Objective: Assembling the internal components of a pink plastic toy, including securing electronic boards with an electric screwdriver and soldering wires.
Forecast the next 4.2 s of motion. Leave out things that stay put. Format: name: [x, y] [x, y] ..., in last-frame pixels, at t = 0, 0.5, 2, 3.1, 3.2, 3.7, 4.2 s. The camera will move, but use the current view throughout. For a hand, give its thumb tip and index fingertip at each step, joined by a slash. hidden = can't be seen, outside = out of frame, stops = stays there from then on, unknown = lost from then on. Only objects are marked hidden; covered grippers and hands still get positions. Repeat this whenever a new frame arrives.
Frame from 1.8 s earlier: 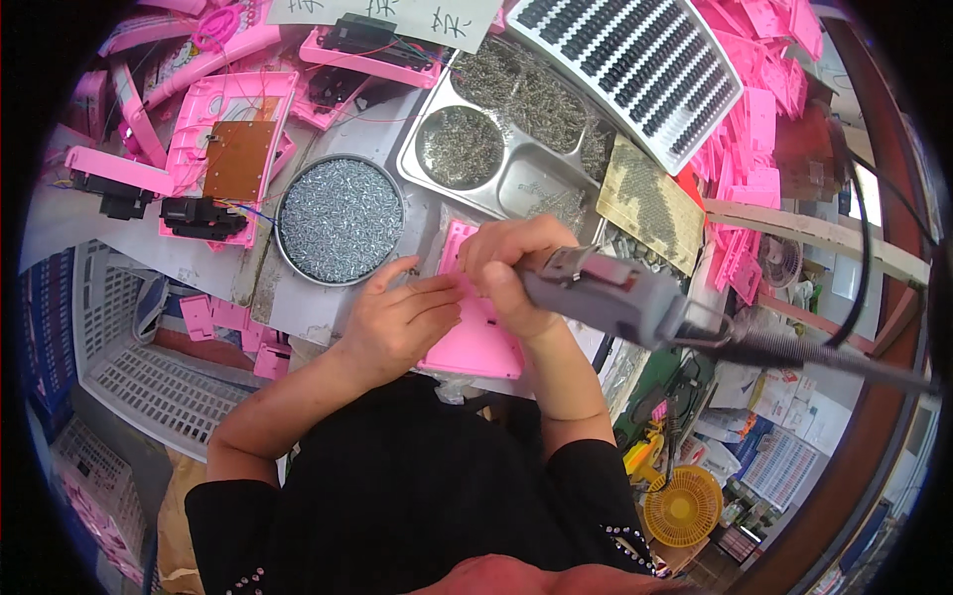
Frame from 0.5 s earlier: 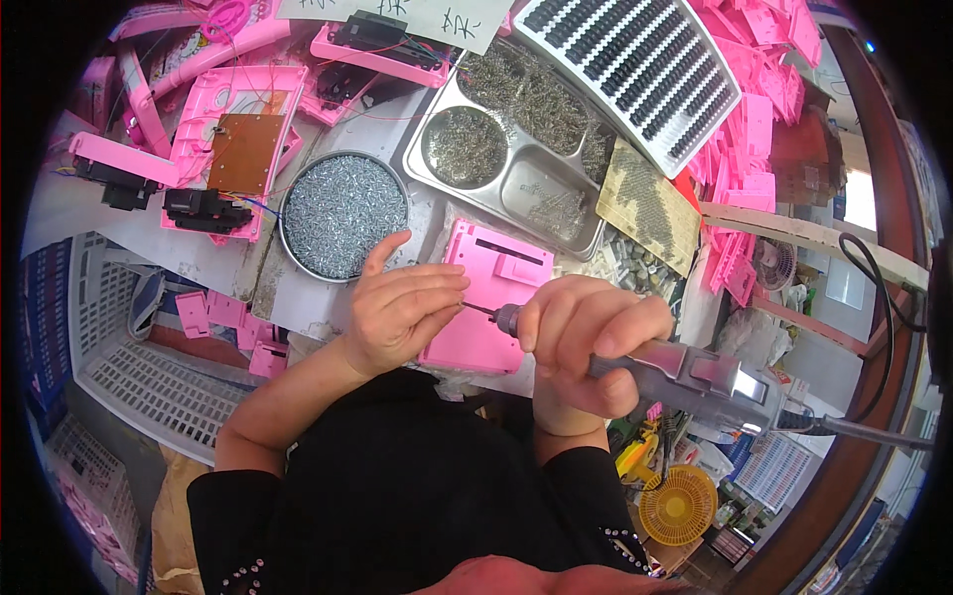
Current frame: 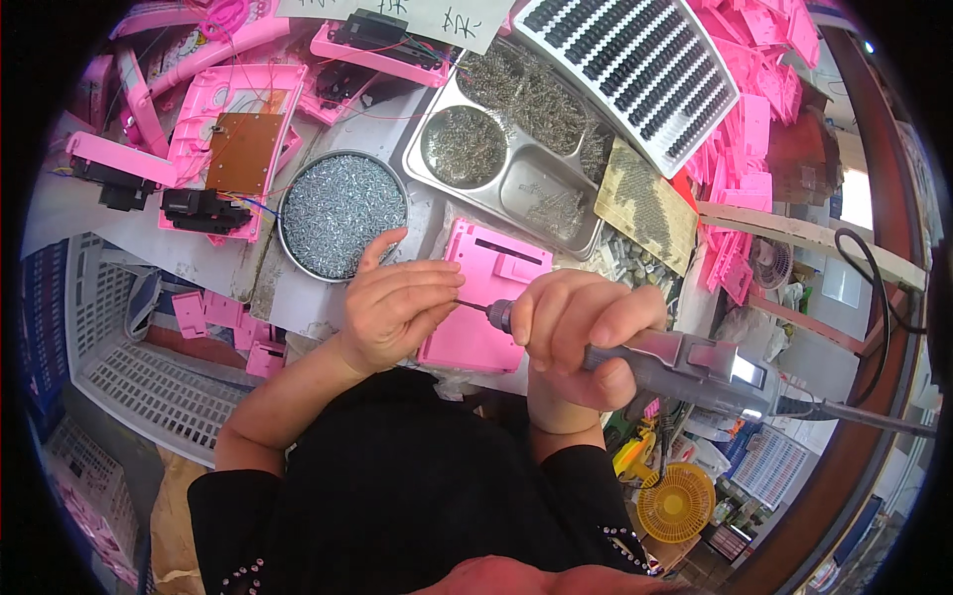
grey electric screwdriver: [673, 366] [655, 297] [617, 333] [572, 420] [597, 441] [582, 471] [586, 470]
left hand: [456, 302]/[453, 298] [416, 257]/[420, 246] [371, 239]/[366, 220] [417, 335]/[418, 326] [423, 340]/[423, 333] [421, 362]/[419, 360] [424, 364]/[423, 359]
right hand: [621, 390]/[602, 341] [570, 279]/[575, 243] [509, 321]/[521, 295] [453, 400]/[472, 384] [487, 424]/[494, 405] [481, 458]/[491, 434] [490, 452]/[499, 435]

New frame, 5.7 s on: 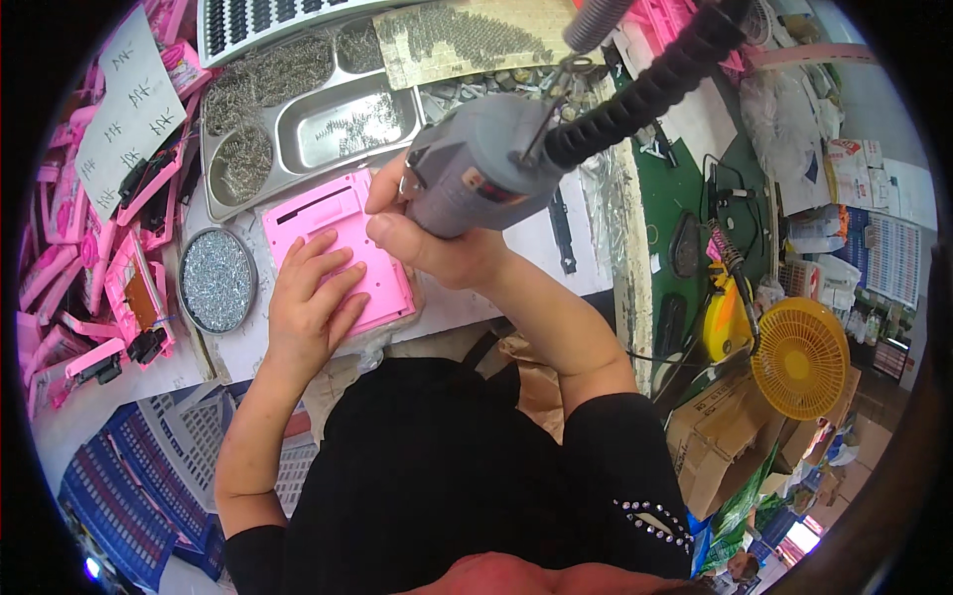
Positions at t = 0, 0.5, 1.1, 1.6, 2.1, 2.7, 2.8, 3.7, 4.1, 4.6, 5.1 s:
grey electric screwdriver: [476, 168] [446, 227] [241, 372] [428, 114] outside outside outside hidden hidden hidden hidden
closed pink toy case: [343, 256] [343, 256] [343, 256] [345, 266] [318, 271] [297, 435] [302, 428] [228, 437] [228, 437] [228, 437] hidden
left hand: [361, 297]/[360, 269] [367, 294]/[364, 268] [349, 262]/[335, 229] [342, 223]/[330, 196] [304, 259]/[275, 228] [291, 456]/[301, 448] [294, 442]/[305, 437] unknown
right hand: [369, 229]/[372, 204] [378, 263]/[380, 239] [419, 201]/[426, 164] [345, 171]/[354, 153] [372, 64]/[390, 31] outside outside [387, 171]/[377, 133] [366, 202]/[351, 180] [290, 252]/[274, 236] [371, 255]/[364, 239]

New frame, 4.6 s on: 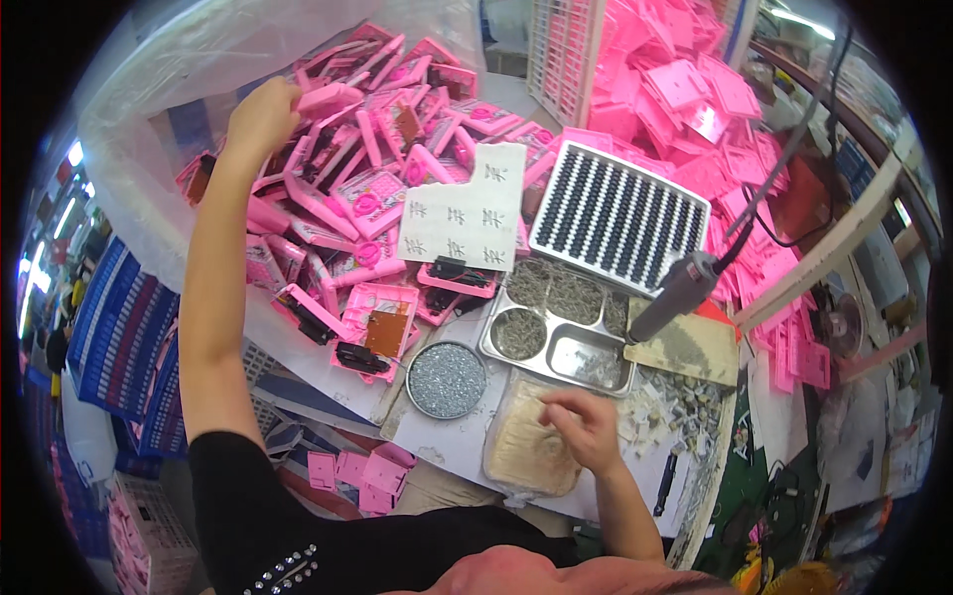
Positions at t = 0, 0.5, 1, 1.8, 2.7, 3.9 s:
open pink toy shell with circuit board: [325, 101] [560, 444] [547, 432] stops
left hand: [298, 111]/[302, 105] [515, 484]/[540, 474] [517, 483]/[525, 473] [493, 461]/[484, 460] [491, 479]/[495, 470] [490, 478]/[496, 468]
right hand: [553, 411]/[546, 395] [576, 443]/[569, 432] [573, 446]/[593, 445] [525, 489]/[529, 460] [601, 423]/[607, 415] [564, 475]/[569, 466]

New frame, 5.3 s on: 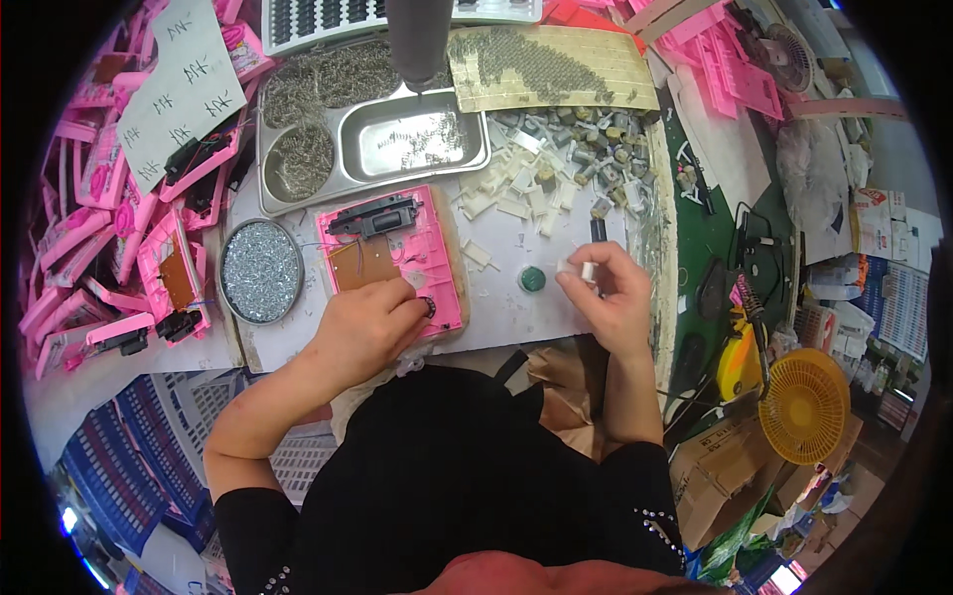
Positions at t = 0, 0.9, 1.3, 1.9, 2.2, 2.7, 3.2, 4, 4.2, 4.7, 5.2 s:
white plastic button piece: [581, 271] [538, 270] [533, 276] [543, 249] [549, 240] [417, 310] [509, 272] [504, 252] [499, 250] [424, 277] [424, 278]
left hand: [419, 321]/[419, 311] [410, 330]/[432, 310] [427, 319]/[420, 306] [383, 152]/[373, 145] [379, 131]/[379, 118] [374, 291]/[374, 289] [408, 298]/[399, 279] [415, 266]/[412, 257] [414, 277]/[413, 266] [394, 294]/[387, 287] [397, 294]/[389, 288]
right hand: [559, 279]/[569, 264] [535, 291]/[538, 262] [531, 293]/[534, 266] [538, 271]/[542, 244] [544, 263]/[549, 234] [452, 328]/[435, 304] [517, 284]/[509, 258] [512, 268]/[508, 237] [505, 270]/[501, 241] [460, 284]/[443, 266] [447, 292]/[435, 270]

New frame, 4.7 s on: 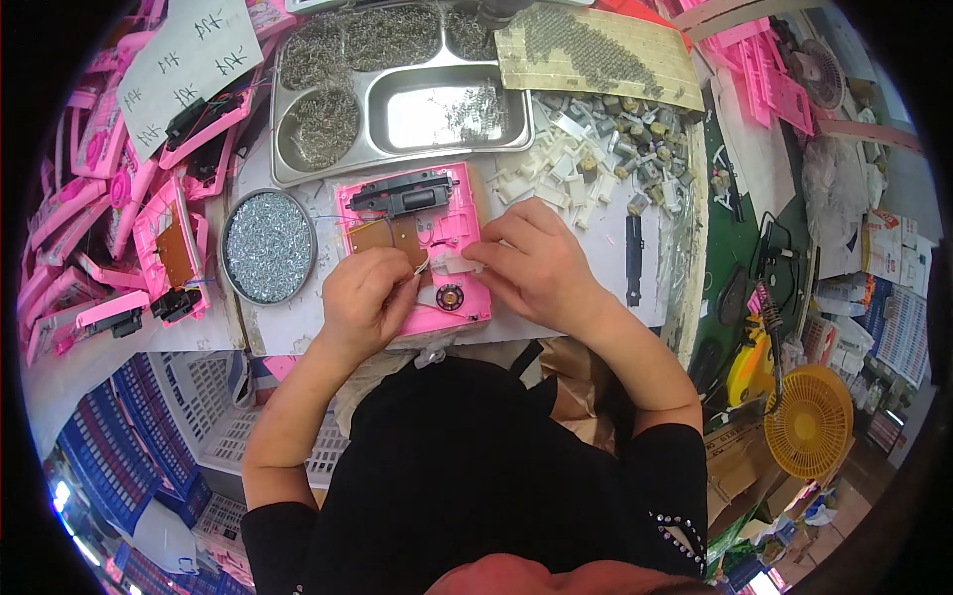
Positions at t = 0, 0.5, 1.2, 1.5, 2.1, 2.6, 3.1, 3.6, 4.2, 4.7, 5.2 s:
grey plastic button piece: hidden hidden [580, 170] [536, 218] [637, 249] [632, 251] [638, 266] [574, 270] [573, 270] [557, 300] [496, 318]
left hand: [414, 278]/[407, 271] [417, 278]/[410, 272] [419, 286]/[414, 272] [541, 231]/[518, 211] [626, 156]/[597, 155] [626, 56]/[622, 49] [651, 49]/[640, 39] [490, 269]/[485, 262] [442, 336]/[444, 327] [475, 330]/[479, 317] [471, 332]/[471, 306]
right hand: [488, 272]/[473, 252] [471, 279]/[461, 255] [580, 185]/[586, 164] [540, 239]/[541, 207] [646, 266]/[646, 259] [625, 274]/[622, 225] [627, 288]/[632, 239] [577, 291]/[575, 253] [571, 285]/[575, 252] [546, 324]/[552, 274] [492, 345]/[485, 292]

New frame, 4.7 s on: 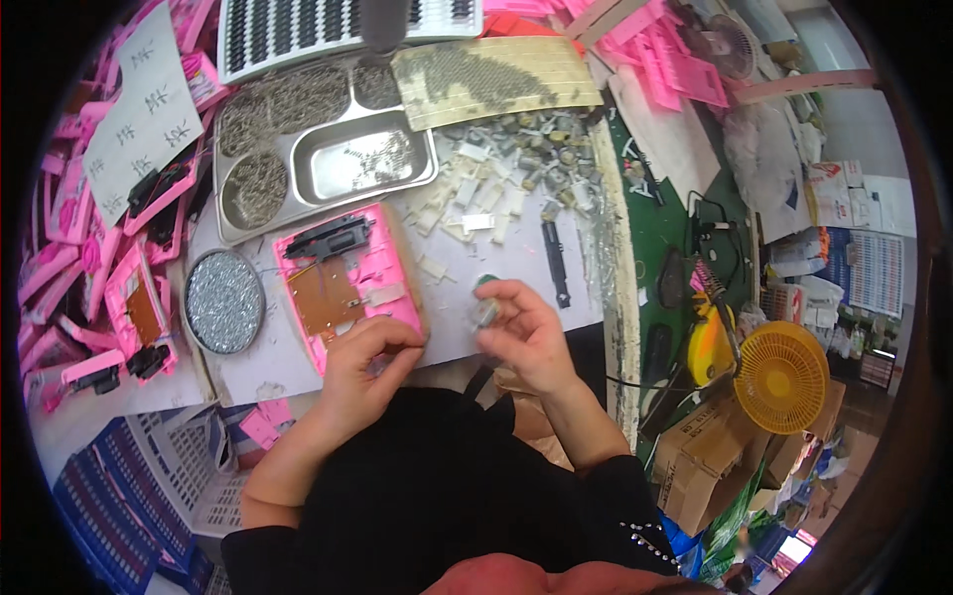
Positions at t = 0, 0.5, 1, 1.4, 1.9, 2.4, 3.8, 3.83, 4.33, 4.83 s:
grey plastic button piece: [484, 312] [430, 338] [420, 350] [403, 364] [393, 354] [402, 298] [388, 261] stops
left hand: [414, 352]/[415, 339] [410, 355]/[406, 330] [397, 352]/[393, 339] [389, 366]/[383, 359] [377, 357]/[373, 348] [312, 303]/[301, 287] [325, 289]/[319, 282] [326, 286]/[321, 281] [315, 266]/[315, 269] [330, 286]/[321, 265]
right hand: [478, 336]/[475, 289] [430, 363]/[417, 317] [429, 364]/[418, 329] [419, 372]/[406, 358] [415, 365]/[398, 353] [424, 312]/[407, 293] [403, 270]/[394, 248] [403, 270]/[394, 248] [354, 273]/[330, 252] [383, 258]/[372, 244]

